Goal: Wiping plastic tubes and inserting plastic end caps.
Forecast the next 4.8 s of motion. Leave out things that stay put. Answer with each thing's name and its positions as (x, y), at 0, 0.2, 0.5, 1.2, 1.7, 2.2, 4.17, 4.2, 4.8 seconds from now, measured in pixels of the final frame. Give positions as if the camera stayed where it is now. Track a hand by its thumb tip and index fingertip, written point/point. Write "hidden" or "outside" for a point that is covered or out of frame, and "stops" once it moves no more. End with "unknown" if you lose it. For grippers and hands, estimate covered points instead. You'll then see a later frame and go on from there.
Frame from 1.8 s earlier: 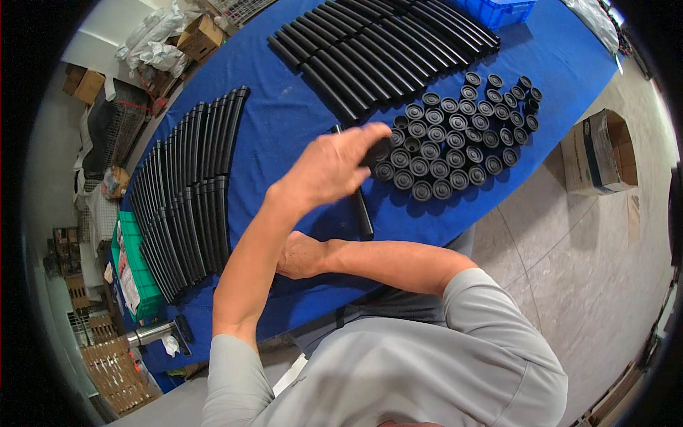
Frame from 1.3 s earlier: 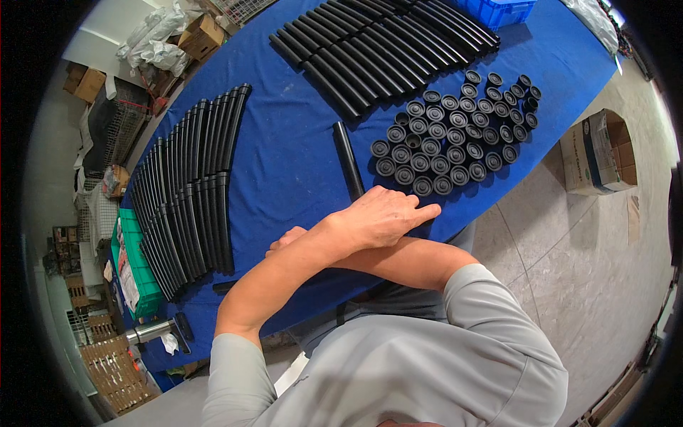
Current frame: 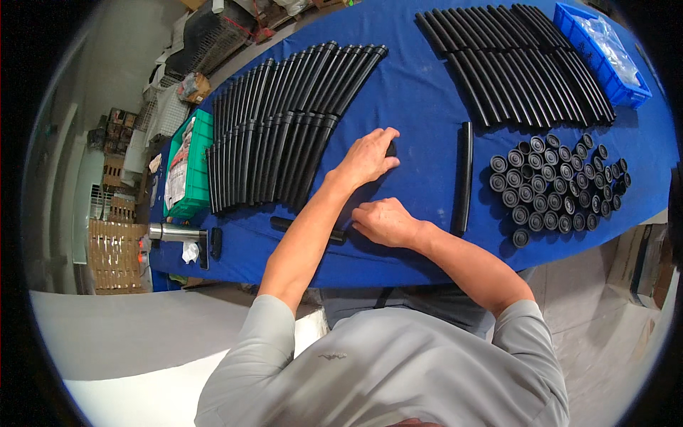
black plastic tube: (307, 230) (307, 230) (311, 227) (338, 238) (345, 237) (332, 230) (346, 249) stops
left hand: (395, 159)/(396, 133) (362, 168)/(356, 137) (307, 240)/(317, 217) (332, 253)/(336, 237) (341, 260)/(345, 242) (305, 234)/(309, 225) (334, 271)/(333, 255) (334, 272)/(334, 255) (331, 265)/(336, 254)
right hand: (358, 227)/(366, 221) (358, 229)/(364, 223) (361, 218)/(364, 213) (356, 249)/(333, 226) (355, 250)/(333, 231) (350, 250)/(331, 229) (358, 262)/(332, 249) stops

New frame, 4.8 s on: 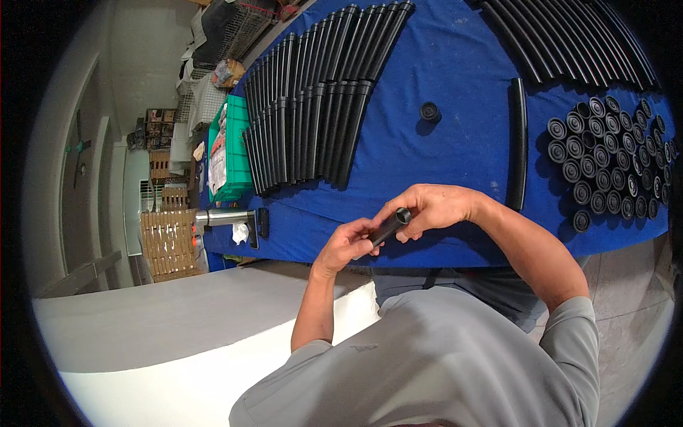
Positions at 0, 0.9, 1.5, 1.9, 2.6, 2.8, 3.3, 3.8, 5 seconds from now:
black plastic tube: (383, 232) (382, 238) (373, 211) (379, 214) (381, 239) (379, 242) (385, 249) (377, 225) (351, 205)
round black plastic end cap: (430, 111) (430, 111) (430, 111) (430, 111) (430, 111) (430, 111) (430, 111) (430, 111) (444, 103)
left hand: (374, 244)/(381, 230) (376, 244)/(387, 232) (369, 217)/(386, 230) (380, 217)/(364, 201) (378, 257)/(385, 230) (371, 255)/(383, 230) (380, 266)/(397, 234) (376, 241)/(377, 224) (363, 201)/(369, 188)
right hand: (402, 240)/(373, 228) (402, 244)/(374, 232) (397, 213)/(383, 198) (401, 219)/(384, 205) (401, 242)/(375, 233) (401, 241)/(374, 234) (400, 247)/(380, 242) (395, 240)/(378, 227) (449, 119)/(439, 104)

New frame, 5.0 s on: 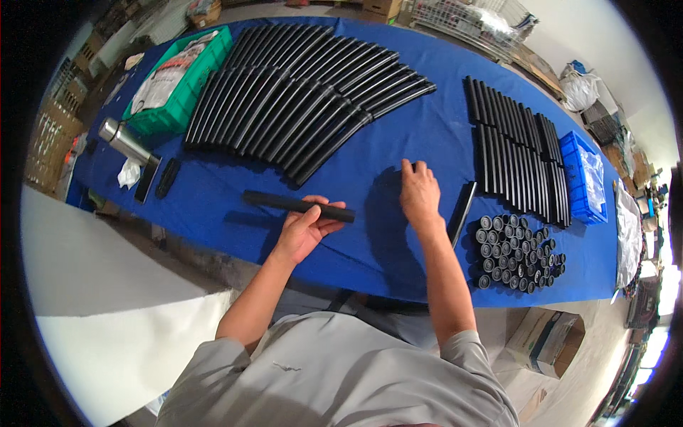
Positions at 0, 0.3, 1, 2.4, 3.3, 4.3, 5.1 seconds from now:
black plastic tube: (299, 206) (300, 205) (305, 208) (316, 212) (307, 210) stops
round black plastic end cap: (414, 168) (378, 202) (365, 214) (373, 215) hidden (353, 225) (353, 226)
left hand: (315, 208)/(323, 199) (321, 208)/(323, 195) (324, 213)/(322, 199) (298, 213)/(305, 201) (284, 207)/(293, 196) stops
right hand: (408, 180)/(407, 166) (376, 208)/(374, 195) (361, 225)/(359, 209) (358, 226)/(360, 209) (338, 231)/(345, 213) (339, 231)/(338, 219) (339, 233)/(337, 220)

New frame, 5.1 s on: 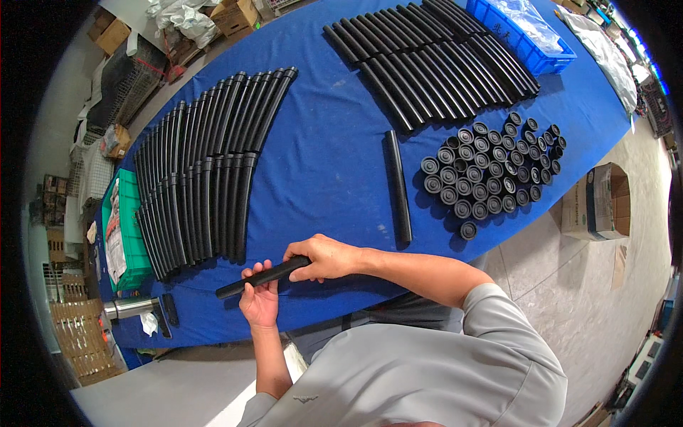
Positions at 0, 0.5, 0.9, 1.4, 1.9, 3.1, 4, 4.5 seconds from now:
left hand: (245, 286)/(247, 271) (252, 281)/(255, 267) (258, 282)/(256, 268) (246, 283)/(248, 265) (250, 284)/(250, 267) (247, 282)/(251, 266) (255, 277)/(259, 262) (246, 281)/(251, 266)
right hand: (296, 277)/(289, 265) (300, 274)/(290, 259) (304, 271)/(298, 259) (293, 274)/(284, 258) (299, 277)/(291, 263) (296, 273)/(286, 258) (307, 270)/(297, 253) (297, 274)/(288, 255)

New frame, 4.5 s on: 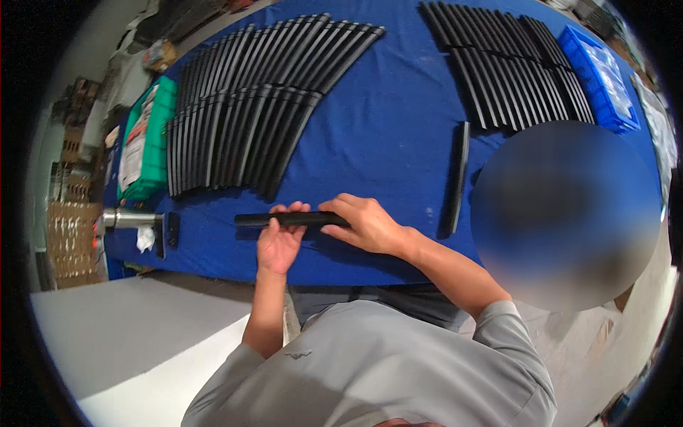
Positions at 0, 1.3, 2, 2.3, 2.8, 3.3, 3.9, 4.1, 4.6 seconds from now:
black plastic tube: (292, 219) (285, 218) (288, 218) (289, 217) (292, 216) (307, 218) (264, 140) (264, 135) (265, 134)
round black plastic end cap: hidden hidden hidden (329, 215) (341, 207) (359, 201) (287, 95) stops
left hand: (270, 221)/(280, 207) (269, 219)/(279, 206) (266, 220)/(274, 207) (264, 220)/(276, 206) (274, 224)/(280, 207) (267, 227)/(257, 212) (271, 153)/(259, 138) (270, 132)/(259, 119) (269, 130)/(257, 123)
right hand: (329, 230)/(326, 208) (322, 230)/(320, 207) (321, 229)/(319, 206) (322, 229)/(319, 208) (326, 217)/(323, 202) (342, 213)/(337, 203) (340, 196)/(344, 164) (339, 195)/(343, 165) (336, 197)/(338, 171)

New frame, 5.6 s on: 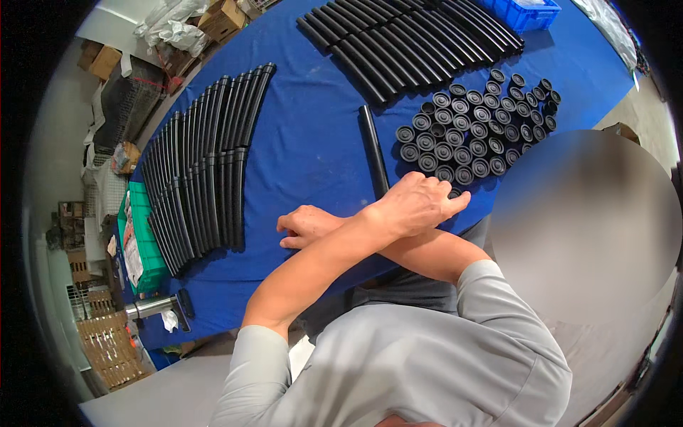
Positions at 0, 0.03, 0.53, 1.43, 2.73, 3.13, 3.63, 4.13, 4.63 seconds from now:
black plastic tube: (374, 154) (374, 154) (374, 154) (378, 157) (280, 256) (282, 263) (281, 263) (254, 271) (272, 262)
round black plastic end cap: (455, 195) (454, 195) (332, 142) (291, 159) stops
left hand: (446, 208)/(463, 195) (446, 208)/(462, 196) (337, 152)/(333, 134) (393, 163)/(390, 153) (283, 269)/(264, 250) (285, 282)/(279, 269) (277, 275)/(278, 265) (254, 276)/(250, 264) (278, 262)/(259, 257)
right hand: (286, 243)/(284, 231) (286, 244)/(283, 232) (287, 241)/(282, 226) (292, 246)/(290, 239) (290, 269)/(274, 254) (295, 273)/(276, 262) (294, 271)/(277, 262) (299, 282)/(276, 257) (297, 259)/(279, 251)

